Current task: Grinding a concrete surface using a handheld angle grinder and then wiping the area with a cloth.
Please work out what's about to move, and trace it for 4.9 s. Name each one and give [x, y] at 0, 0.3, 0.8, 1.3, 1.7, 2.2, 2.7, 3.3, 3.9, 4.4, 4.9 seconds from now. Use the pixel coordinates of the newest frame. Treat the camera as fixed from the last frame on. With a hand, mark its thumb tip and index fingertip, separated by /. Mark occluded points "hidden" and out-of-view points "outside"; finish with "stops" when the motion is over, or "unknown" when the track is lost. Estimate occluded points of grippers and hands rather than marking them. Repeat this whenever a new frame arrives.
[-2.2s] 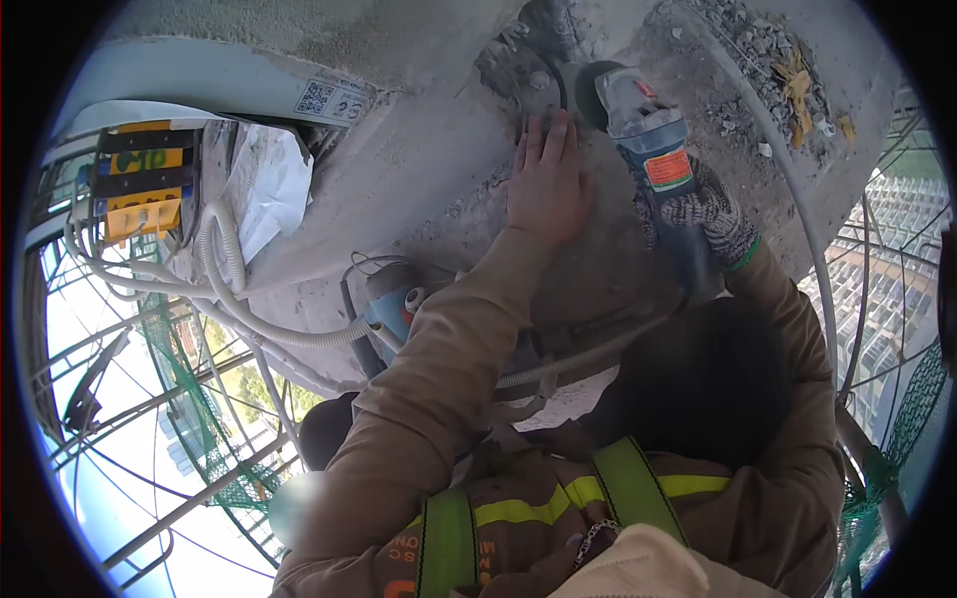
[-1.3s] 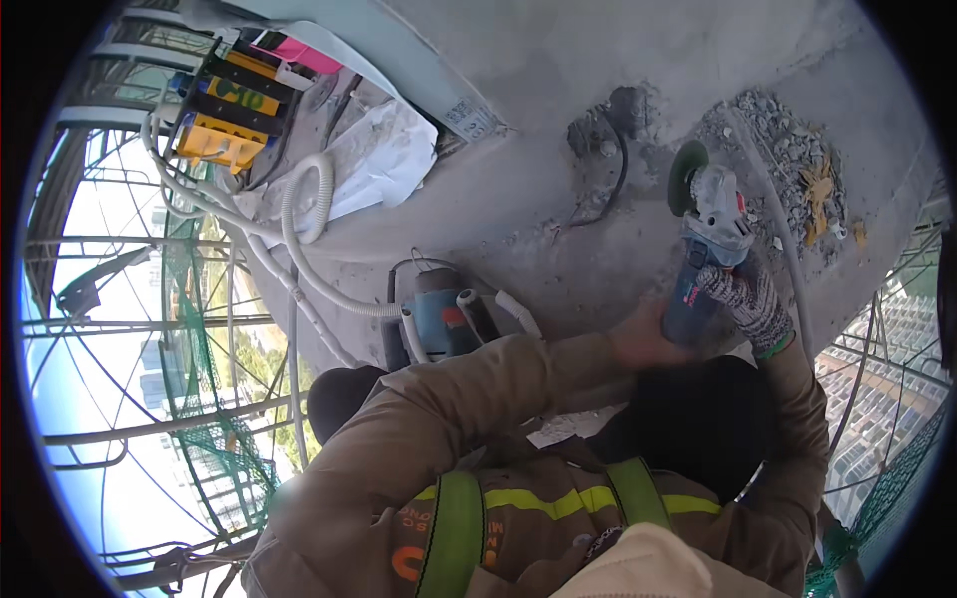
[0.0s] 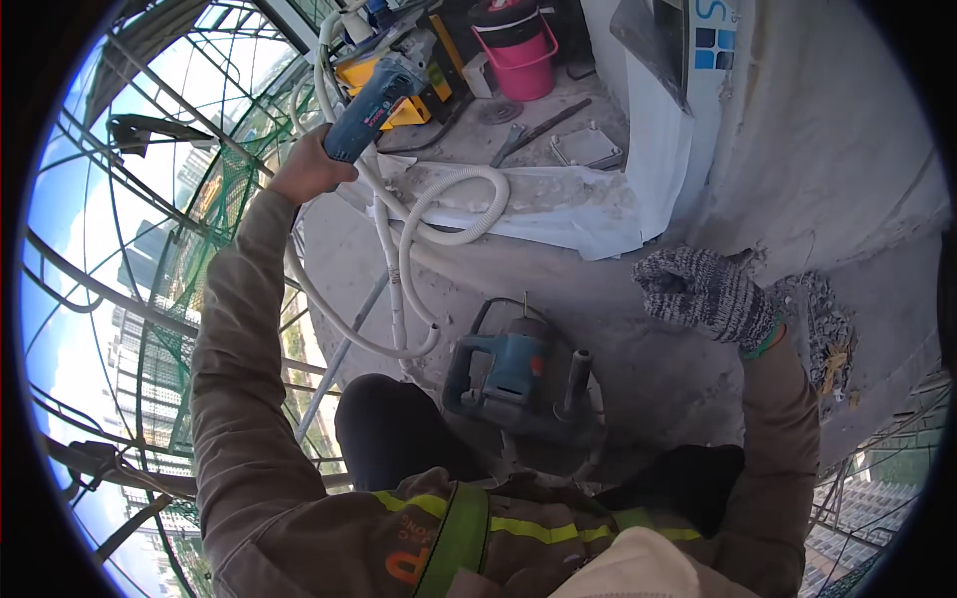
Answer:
blue angle grinder: [371, 109] [444, 103] [458, 121] [455, 134] [454, 137] [465, 138] stops
left hand: [354, 172]/[344, 143] [420, 155]/[406, 122] [420, 156]/[424, 125] [410, 167]/[420, 136] [406, 176]/[421, 136] [455, 159]/[459, 144] [574, 243]/[569, 201] [578, 244]/[567, 197] [575, 244]/[566, 197] [581, 246]/[576, 204] [579, 242]/[573, 202]
right hand: [653, 304]/[644, 273] [658, 252]/[656, 228] [666, 236]/[664, 225] [667, 239]/[665, 227] [666, 237]/[665, 225] [728, 297]/[717, 289] [711, 256]/[713, 239] [685, 249]/[685, 246] [695, 248]/[693, 247] [690, 255]/[693, 250] [680, 250]/[679, 246]

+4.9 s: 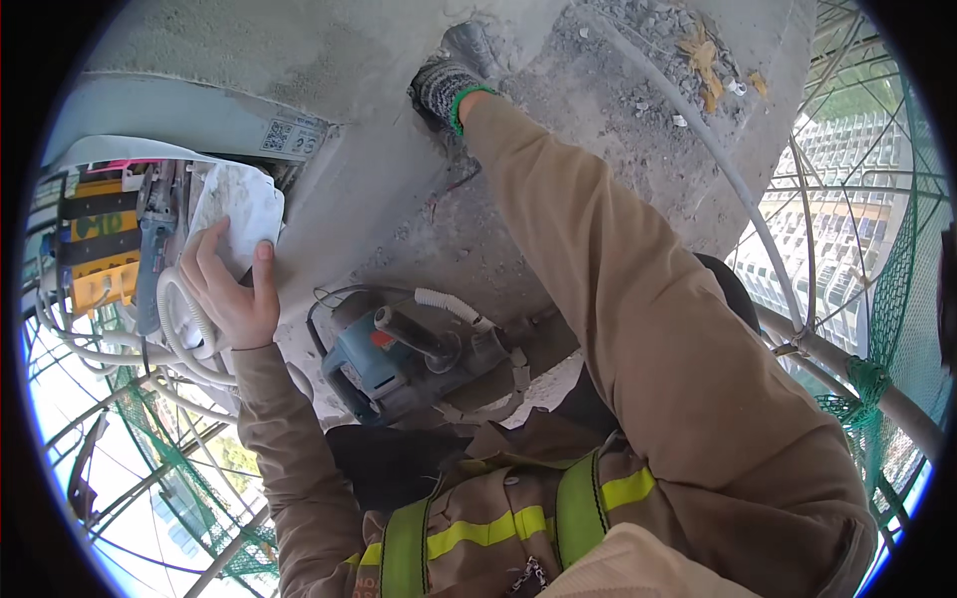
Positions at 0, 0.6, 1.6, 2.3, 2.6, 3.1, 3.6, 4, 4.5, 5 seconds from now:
right hand: [418, 92]/[419, 87] [407, 89]/[413, 83] [419, 76]/[417, 69] [431, 91]/[437, 85] [430, 92]/[432, 84] [444, 111]/[435, 107] [413, 97]/[410, 94] [401, 73]/[395, 59] [416, 69]/[411, 62] [436, 76]/[443, 77]

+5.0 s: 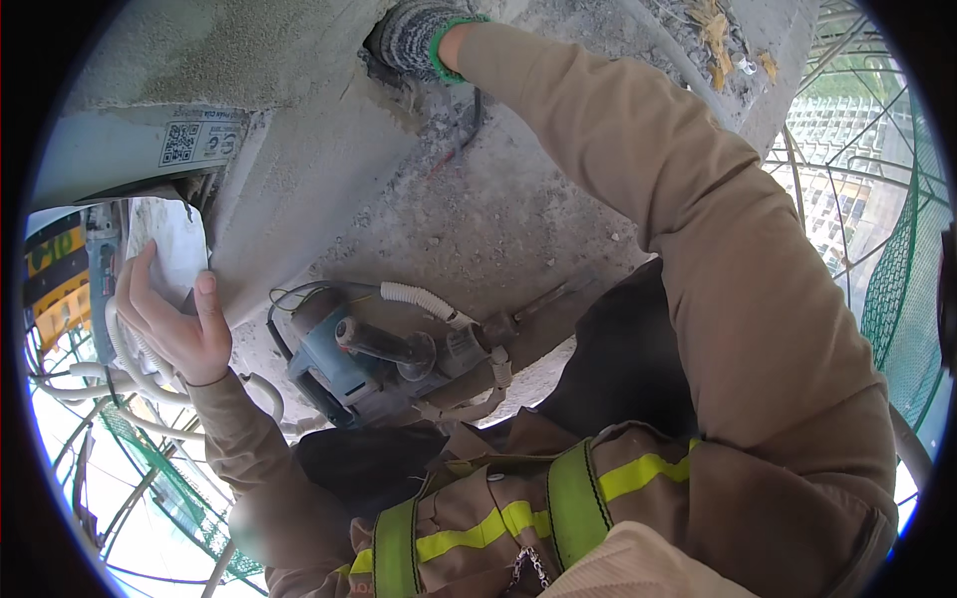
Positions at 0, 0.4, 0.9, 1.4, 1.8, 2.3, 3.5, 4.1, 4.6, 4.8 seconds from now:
left hand: [206, 269]/[145, 242] [205, 266]/[144, 238] [202, 267]/[146, 238] [207, 274]/[147, 239] [206, 284]/[147, 244] [204, 290]/[140, 248] [202, 284]/[139, 250] stops
right hand: [401, 35]/[409, 36] [390, 54]/[384, 43] [379, 39]/[371, 28] [382, 46]/[373, 35] [382, 46]/[374, 36] [400, 40]/[390, 29] [405, 71]/[412, 56] [406, 58]/[398, 57] [406, 65]/[392, 56] [401, 63]/[384, 53]

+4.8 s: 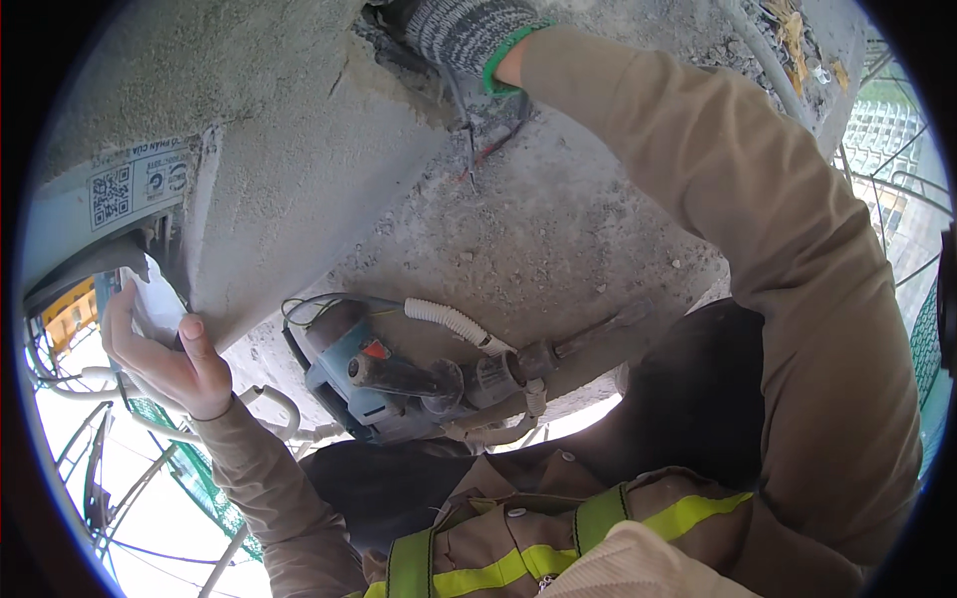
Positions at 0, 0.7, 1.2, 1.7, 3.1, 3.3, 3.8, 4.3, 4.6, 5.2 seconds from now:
right hand: [429, 44]/[408, 32] [493, 43]/[457, 12] [469, 55]/[448, 17] [459, 45]/[429, 23] [435, 50]/[418, 18] [421, 42]/[406, 16] [423, 29]/[407, 11] [424, 24]/[417, 14] [432, 18]/[429, 8] [435, 25]/[437, 16]

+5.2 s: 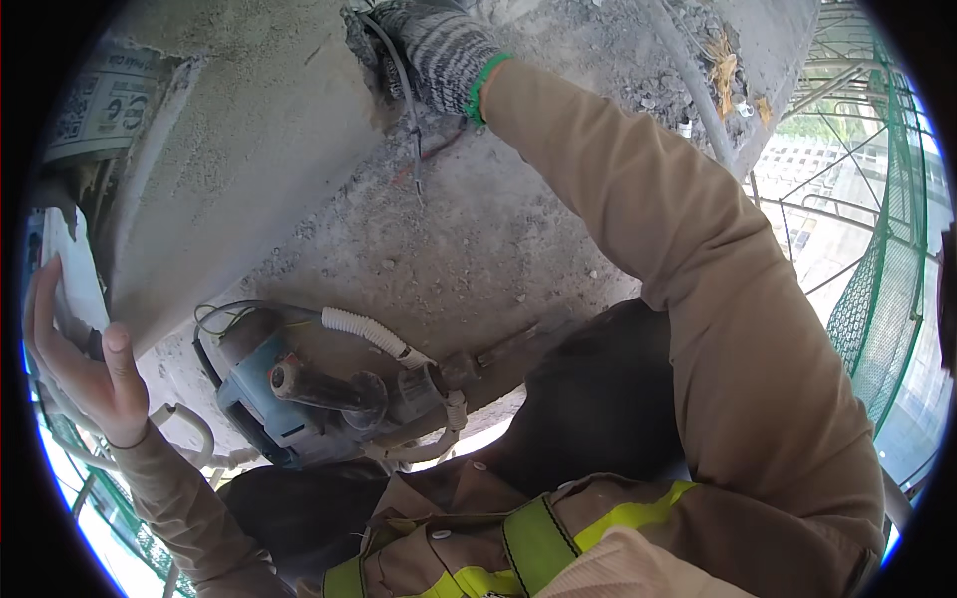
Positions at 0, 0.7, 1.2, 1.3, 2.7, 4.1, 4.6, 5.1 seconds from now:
black cable with red wire ends: [459, 132] [486, 130] [461, 111] [447, 121] [437, 119] [451, 100] [397, 111] [384, 115]
left hand: [114, 323]/[49, 260] [123, 340]/[46, 275] [124, 330]/[46, 265] [118, 324]/[45, 263] [114, 324]/[45, 268] [123, 279]/[62, 235] [116, 277]/[57, 238] [115, 273]/[56, 238]
right hand: [392, 27]/[394, 20] [378, 38]/[385, 28] [463, 46]/[472, 21] [437, 40]/[440, 4] [411, 24]/outside outside outside outside

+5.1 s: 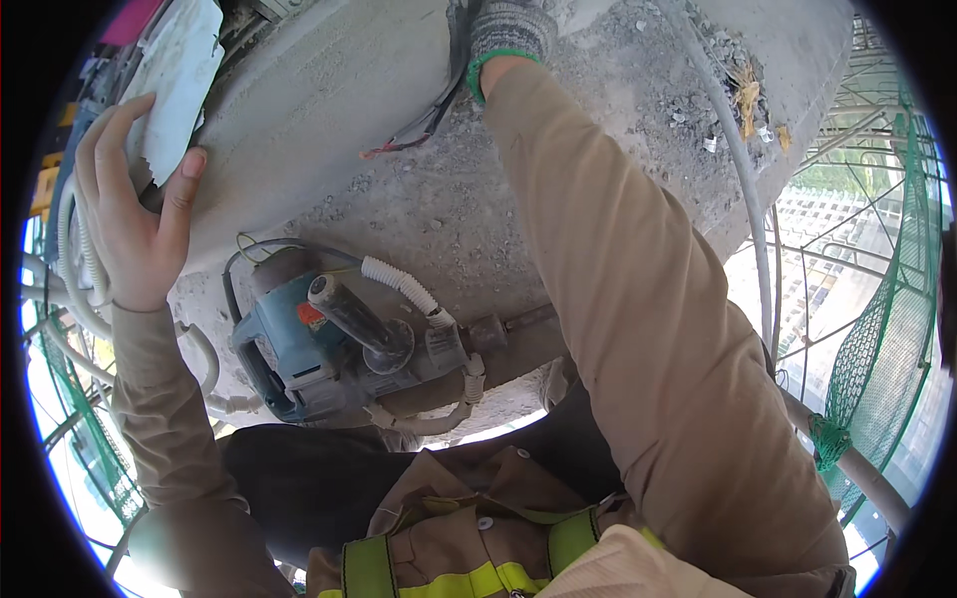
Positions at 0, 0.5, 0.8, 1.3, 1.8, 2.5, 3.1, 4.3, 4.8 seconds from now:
left hand: [192, 146]/[148, 93] [189, 153]/[146, 96] [190, 156]/[142, 100] [186, 157]/[138, 97] [186, 154]/[139, 96] [177, 167]/[129, 104] [171, 178]/[121, 120] unknown
right hand: outside [482, 5]/[494, 2] [474, 7]/[481, 12] outside outside [461, 24]/[464, 18] [465, 50]/[462, 26] [465, 45]/[465, 28] [461, 39]/[461, 24]

